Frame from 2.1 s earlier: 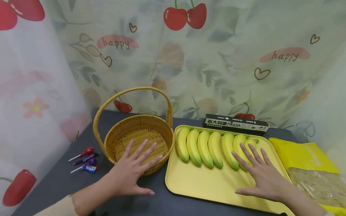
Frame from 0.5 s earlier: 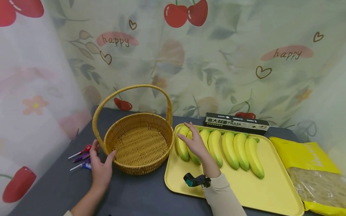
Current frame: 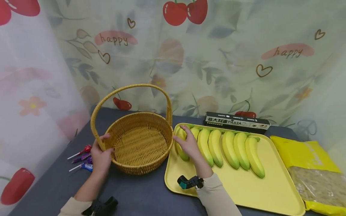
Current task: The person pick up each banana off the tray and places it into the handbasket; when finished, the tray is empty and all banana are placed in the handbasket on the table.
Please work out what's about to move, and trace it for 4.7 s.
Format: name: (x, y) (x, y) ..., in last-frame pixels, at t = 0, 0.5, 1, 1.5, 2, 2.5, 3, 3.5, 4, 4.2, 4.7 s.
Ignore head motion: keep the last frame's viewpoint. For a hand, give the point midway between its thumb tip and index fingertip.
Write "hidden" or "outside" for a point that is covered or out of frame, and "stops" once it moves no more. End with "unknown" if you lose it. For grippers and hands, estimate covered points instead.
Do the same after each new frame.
yellow banana: (180, 143) (180, 143) (179, 139) (179, 138) (180, 134) (181, 133) (168, 136) (152, 138) (134, 136) (129, 138) (123, 140)
right hand: (177, 130) (178, 131) (179, 136) (179, 138) (182, 134) (183, 135) (172, 140) (157, 142) (137, 141) (133, 146) (130, 142)

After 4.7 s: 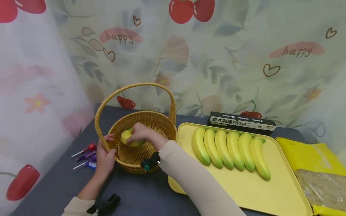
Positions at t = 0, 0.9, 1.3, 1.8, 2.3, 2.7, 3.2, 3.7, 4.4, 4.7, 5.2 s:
yellow banana: (127, 138) (121, 146) stops
yellow banana: (198, 145) (198, 145) (198, 145) (198, 145) (198, 145) (198, 145) (198, 145) (194, 144) (192, 143) (192, 140) (192, 138)
right hand: (133, 140) (124, 149) (127, 148) (133, 136) (161, 141) (188, 138) (196, 139) (195, 145) (195, 144) (194, 141) (196, 138)

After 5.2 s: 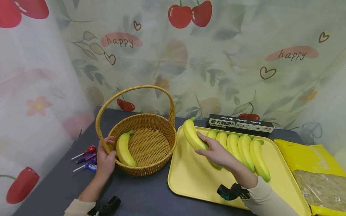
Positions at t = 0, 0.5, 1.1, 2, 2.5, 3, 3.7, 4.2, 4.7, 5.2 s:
yellow banana: (192, 136) (185, 146) (156, 134) (136, 135) (136, 137) (134, 142) (133, 147) stops
right hand: (195, 139) (191, 148) (162, 135) (142, 137) (141, 138) (138, 146) (141, 147) (138, 149) (137, 134) (154, 135)

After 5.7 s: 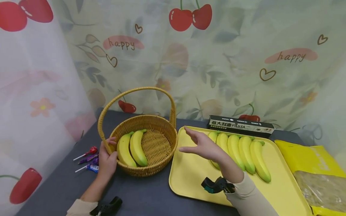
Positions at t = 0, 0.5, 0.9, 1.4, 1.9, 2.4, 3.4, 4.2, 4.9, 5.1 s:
yellow banana: (212, 140) (212, 140) (212, 140) (209, 148) (205, 147) (201, 147) (186, 147) (152, 136) (148, 138) (148, 137)
right hand: (182, 136) (205, 141) (210, 141) (208, 145) (205, 148) (204, 149) (191, 152) (157, 137) (153, 141) (152, 139)

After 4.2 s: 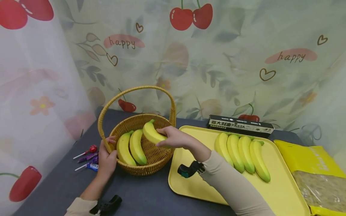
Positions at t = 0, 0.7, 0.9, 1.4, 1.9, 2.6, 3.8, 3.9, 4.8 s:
yellow banana: (152, 134) (147, 137) (147, 136) (146, 143) stops
right hand: (157, 136) (153, 140) (152, 138) (151, 143) (151, 144) (153, 133) (210, 139) (211, 139) (215, 146)

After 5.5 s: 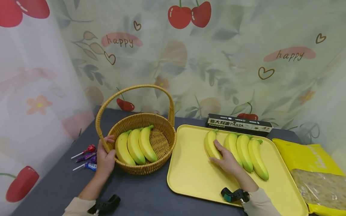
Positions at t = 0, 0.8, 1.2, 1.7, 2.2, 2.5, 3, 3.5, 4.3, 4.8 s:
yellow banana: (211, 146) (209, 142) (195, 140) (182, 145) (159, 137) (156, 133) (154, 135) (154, 139) stops
right hand: (211, 147) (210, 144) (199, 144) (188, 147) (163, 138) (160, 138) (159, 136) (158, 142) (156, 142) (152, 143)

